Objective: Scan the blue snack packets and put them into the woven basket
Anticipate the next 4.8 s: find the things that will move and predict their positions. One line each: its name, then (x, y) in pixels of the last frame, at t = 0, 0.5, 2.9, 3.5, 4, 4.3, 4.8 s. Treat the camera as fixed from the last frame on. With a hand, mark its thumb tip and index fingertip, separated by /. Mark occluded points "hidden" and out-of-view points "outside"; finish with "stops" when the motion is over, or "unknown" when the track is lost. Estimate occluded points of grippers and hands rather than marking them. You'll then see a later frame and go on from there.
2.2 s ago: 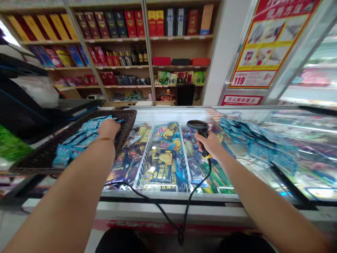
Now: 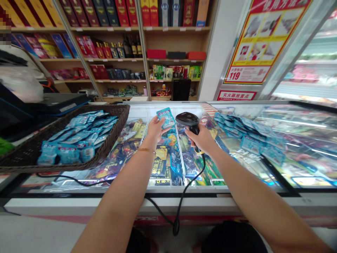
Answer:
black handheld barcode scanner: (191, 124) (189, 124) (216, 116) (196, 129) (195, 129) (197, 128) (198, 127)
blue snack packet: hidden hidden hidden hidden hidden (112, 107) (128, 110)
right hand: (184, 131)/(188, 131) (183, 133)/(188, 133) (207, 119)/(212, 121) (188, 131)/(194, 132) (187, 133)/(192, 134) (188, 131)/(194, 133) (189, 130)/(195, 132)

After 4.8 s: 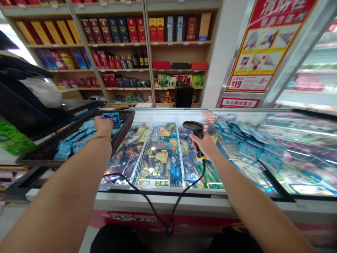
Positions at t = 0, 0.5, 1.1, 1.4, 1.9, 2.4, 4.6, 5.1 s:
blue snack packet: (134, 116) (148, 119) (162, 126) (167, 122) (167, 121) (165, 121) hidden hidden
right hand: (188, 134)/(193, 136) (187, 135)/(193, 137) (187, 138)/(191, 138) (187, 138)/(191, 138) (186, 139)/(190, 139) (185, 141)/(189, 141) (184, 130)/(190, 132) (184, 137)/(190, 138)

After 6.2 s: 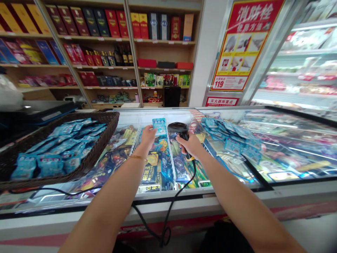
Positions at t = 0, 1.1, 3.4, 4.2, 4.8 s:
black handheld barcode scanner: (181, 132) (179, 134) (225, 121) (185, 134) (186, 133)
left hand: (159, 127)/(156, 127) (155, 127)/(150, 127) (190, 119)/(190, 117) unknown
right hand: (175, 137)/(179, 137) (172, 140)/(177, 141) (215, 122)/(220, 124) (177, 136)/(182, 137) (177, 137)/(182, 137)

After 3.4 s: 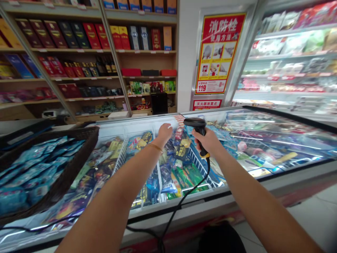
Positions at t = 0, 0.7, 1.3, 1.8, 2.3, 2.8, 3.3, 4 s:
black handheld barcode scanner: (199, 130) (164, 145) (165, 145) (165, 143) (163, 144) (162, 145) (159, 146) (159, 147)
blue snack packet: hidden hidden (67, 149) (121, 132) (139, 141) (139, 140) (138, 137) (138, 135)
right hand: (189, 132)/(195, 133) (155, 149)/(162, 148) (156, 149)/(163, 149) (157, 149)/(163, 148) (156, 151)/(162, 149) (155, 152)/(161, 150) (153, 155)/(159, 154) (154, 155)/(159, 155)

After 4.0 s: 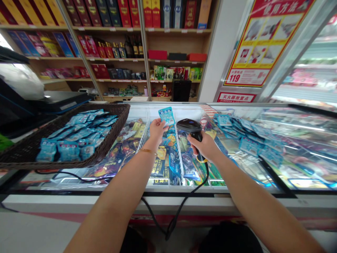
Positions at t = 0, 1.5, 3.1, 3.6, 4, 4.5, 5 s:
black handheld barcode scanner: (193, 130) (269, 122) (200, 129) (200, 129) (200, 128) (200, 127) (197, 128)
blue snack packet: hidden hidden hidden (125, 94) (158, 115) (162, 119) (168, 115)
right hand: (187, 137)/(191, 138) (256, 122)/(259, 126) (191, 132)/(196, 133) (192, 132)/(196, 133) (193, 131)/(196, 132) (192, 132)/(195, 133) (189, 135)/(195, 136)

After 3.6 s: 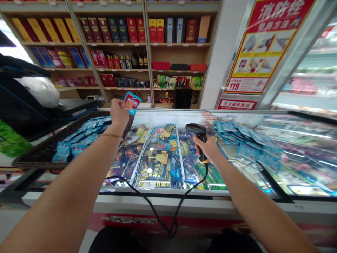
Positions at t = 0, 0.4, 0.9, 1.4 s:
blue snack packet: (132, 103) (161, 121) (165, 125) (170, 121)
left hand: (123, 105)/(124, 104) (160, 122)/(159, 120) (164, 123)/(166, 125) (173, 128)/(169, 126)

